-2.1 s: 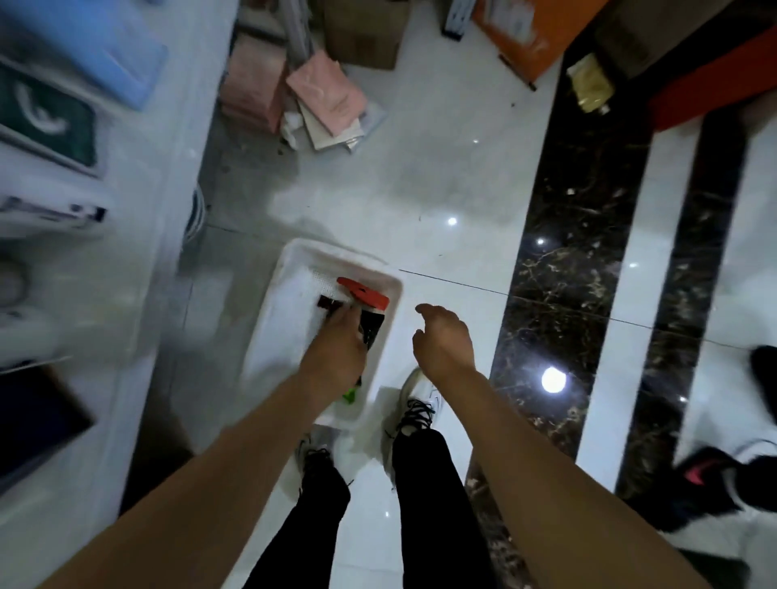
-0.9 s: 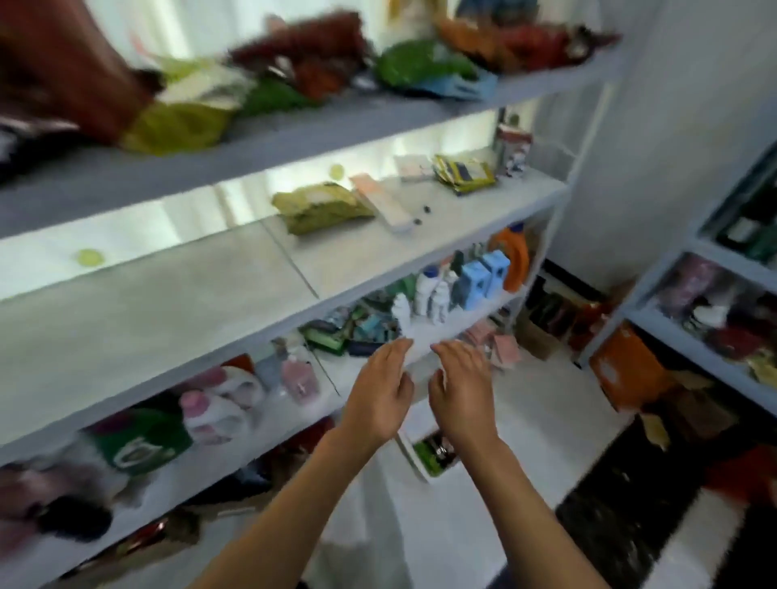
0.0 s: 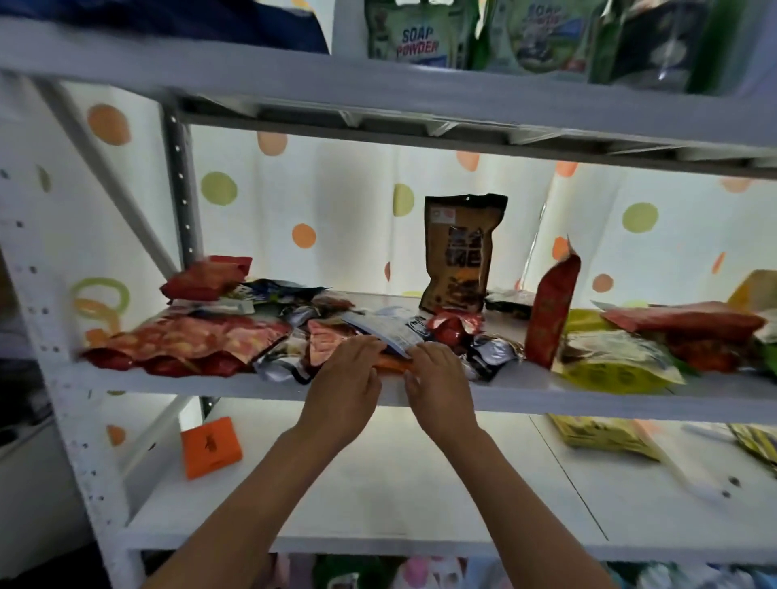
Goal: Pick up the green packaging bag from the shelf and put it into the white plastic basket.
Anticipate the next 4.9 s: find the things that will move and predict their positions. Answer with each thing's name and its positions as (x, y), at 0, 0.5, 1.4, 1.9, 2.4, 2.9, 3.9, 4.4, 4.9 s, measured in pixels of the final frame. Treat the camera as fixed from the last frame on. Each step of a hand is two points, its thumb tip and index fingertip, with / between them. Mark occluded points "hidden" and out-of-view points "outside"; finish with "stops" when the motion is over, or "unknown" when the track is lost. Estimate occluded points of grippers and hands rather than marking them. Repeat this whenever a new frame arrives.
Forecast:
blue blueberry snack pouch: (388, 328) (390, 328) (399, 349) (403, 454) (416, 555) (407, 561) (362, 584) (329, 476) (240, 347)
left hand: (371, 368)/(380, 341) (384, 380)/(395, 372) (370, 357)/(383, 346) (379, 495)/(382, 477) outside outside/(389, 542) outside (308, 532)/(290, 505) (210, 379)/(205, 381)
right hand: (411, 378)/(408, 354) (400, 358)/(417, 337) (450, 376)/(443, 359) (463, 506)/(462, 491) (435, 581)/(438, 549) (449, 552)/(414, 542) outside/(403, 584) (369, 496)/(369, 494) (283, 343)/(272, 328)

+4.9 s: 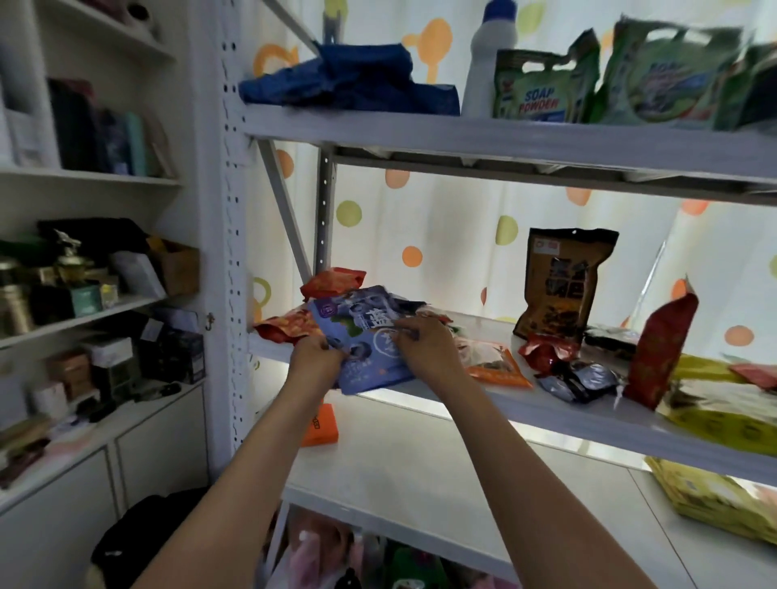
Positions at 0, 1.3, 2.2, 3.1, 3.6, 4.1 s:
orange herb pouch: (492, 363) (501, 375) (487, 535) (484, 563) (488, 555) (479, 547)
left hand: (346, 354)/(344, 354) (462, 414)/(467, 419) (497, 574)/(496, 573) (477, 565)/(479, 561) (476, 577)/(455, 544) (481, 577)/(481, 563)
right hand: (400, 336)/(392, 324) (528, 419)/(517, 432) outside/(546, 581) outside/(503, 578) outside/(510, 576) (519, 585)/(505, 576)

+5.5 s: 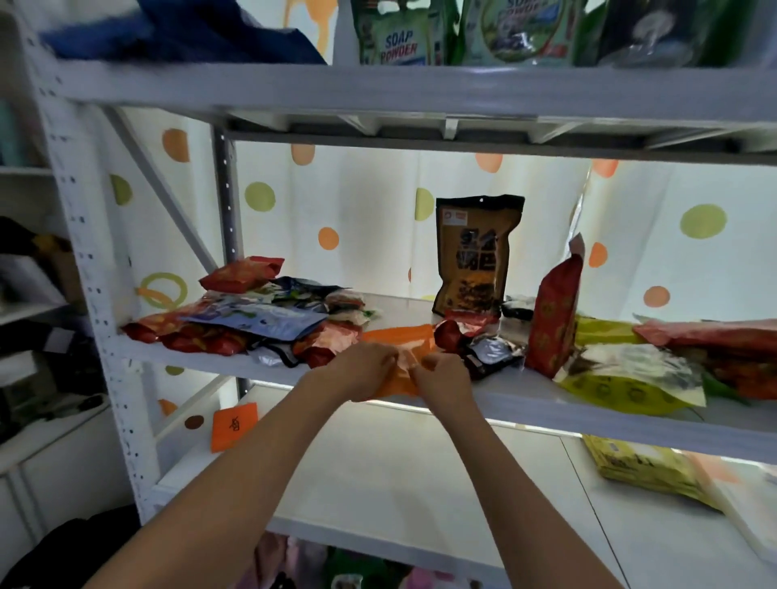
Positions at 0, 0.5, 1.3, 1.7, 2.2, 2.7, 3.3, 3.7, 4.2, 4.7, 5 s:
small clear red-edged packet of round candies: (345, 300) (345, 300) (345, 300) (339, 290) (339, 279) (358, 234) (335, 241) (314, 230) (309, 216) (352, 267) (350, 273)
left hand: (390, 351)/(396, 355) (392, 348)/(401, 339) (330, 278)/(338, 277) (311, 264)/(322, 266) (307, 269)/(312, 271) (356, 264)/(360, 263) (341, 245)/(339, 251) (318, 246)/(335, 229) (327, 231)/(333, 208) (341, 267)/(353, 253) (335, 285)/(347, 277)
right hand: (413, 359)/(417, 377) (415, 347)/(416, 358) (373, 300)/(374, 303) (350, 297)/(349, 290) (359, 271)/(360, 279) (399, 227)/(394, 232) (386, 221)/(388, 269) (361, 238)/(359, 241) (365, 232)/(366, 223) (404, 279)/(406, 283) (410, 286)/(419, 282)

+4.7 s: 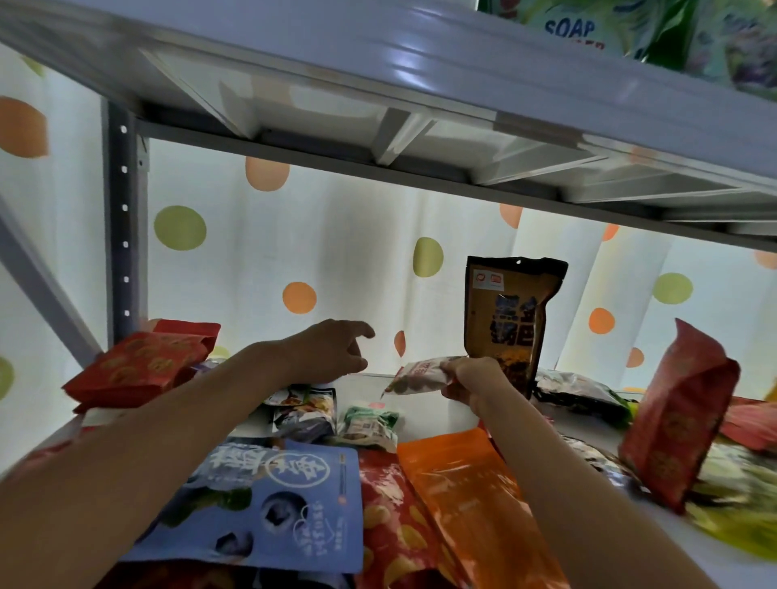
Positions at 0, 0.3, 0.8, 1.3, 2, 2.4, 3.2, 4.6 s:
small clear red-edged packet of round candies: (421, 376) (422, 395) stops
small green and white snack packet: (368, 426) (368, 426) (354, 426) (380, 366) (369, 330) (389, 333) (381, 426) (381, 426)
dark chestnut snack pouch: (597, 461) (597, 461) (597, 461) (597, 461) (597, 461) (597, 461) (597, 461) (584, 470)
left hand: (366, 361)/(375, 334) (353, 388)/(364, 371) (342, 389)/(343, 382) (355, 346)/(343, 356) (364, 328)/(355, 319) (337, 344)/(363, 341) (370, 375)/(385, 371) (621, 538)/(583, 467)
right hand: (444, 370)/(442, 372) (449, 378)/(454, 369) (367, 437)/(363, 429) (395, 341)/(391, 348) (411, 313)/(404, 324) (400, 318)/(394, 330) (427, 390)/(428, 383) (621, 511)/(601, 452)

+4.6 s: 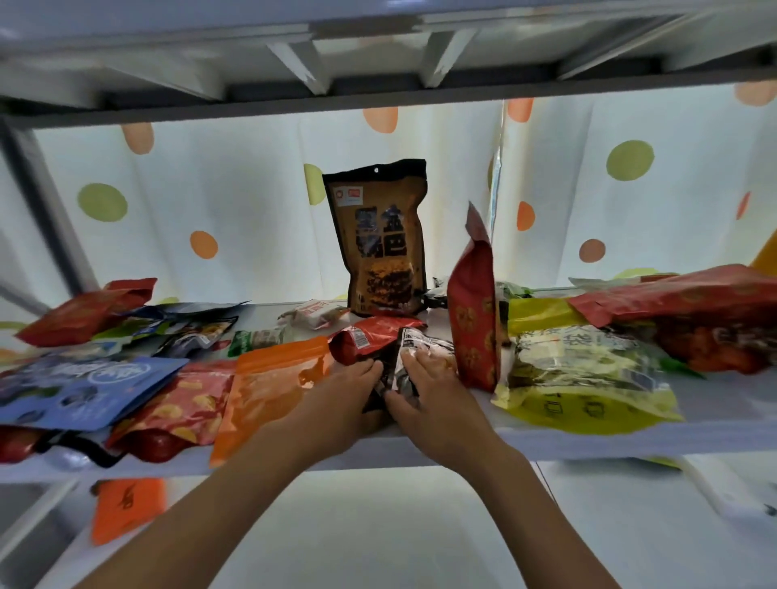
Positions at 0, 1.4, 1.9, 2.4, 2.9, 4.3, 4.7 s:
dark chestnut snack pouch: (407, 362) outside outside outside outside outside outside
left hand: (394, 412)/(388, 357) outside outside outside outside outside outside
right hand: (385, 390)/(402, 343) outside outside outside outside outside outside

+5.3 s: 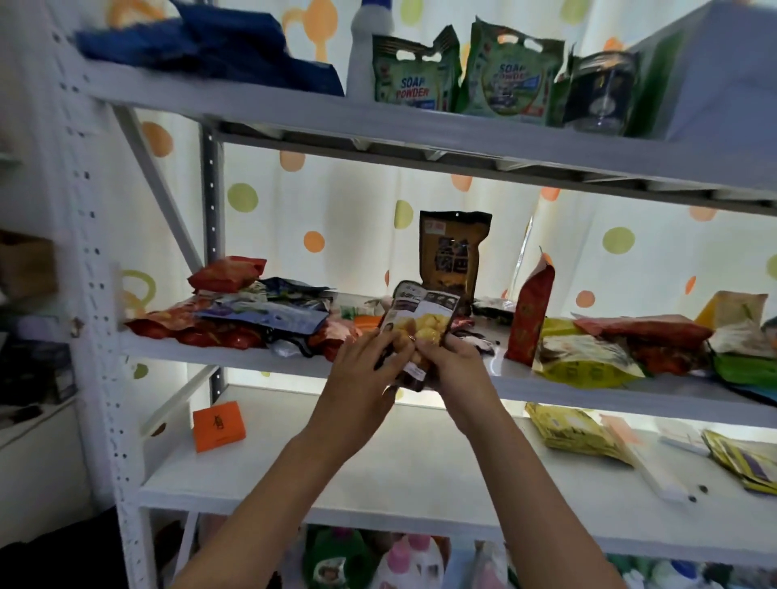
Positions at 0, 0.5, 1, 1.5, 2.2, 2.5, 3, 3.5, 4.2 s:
dark chestnut snack pouch: (415, 330) (395, 335) stops
dark chestnut snack pouch: (476, 341) (472, 341) (469, 340) (477, 375) (502, 499) (583, 561) outside outside outside
left hand: (387, 390)/(410, 345) (395, 347)/(408, 327) (416, 351)/(408, 330) (450, 395)/(455, 405) (495, 531)/(500, 515) outside/(578, 584) outside outside outside
right hand: (417, 343)/(408, 338) (441, 337)/(443, 336) (476, 353)/(469, 360) (498, 402)/(492, 384) (525, 546)/(535, 514) outside/(597, 585) outside outside outside

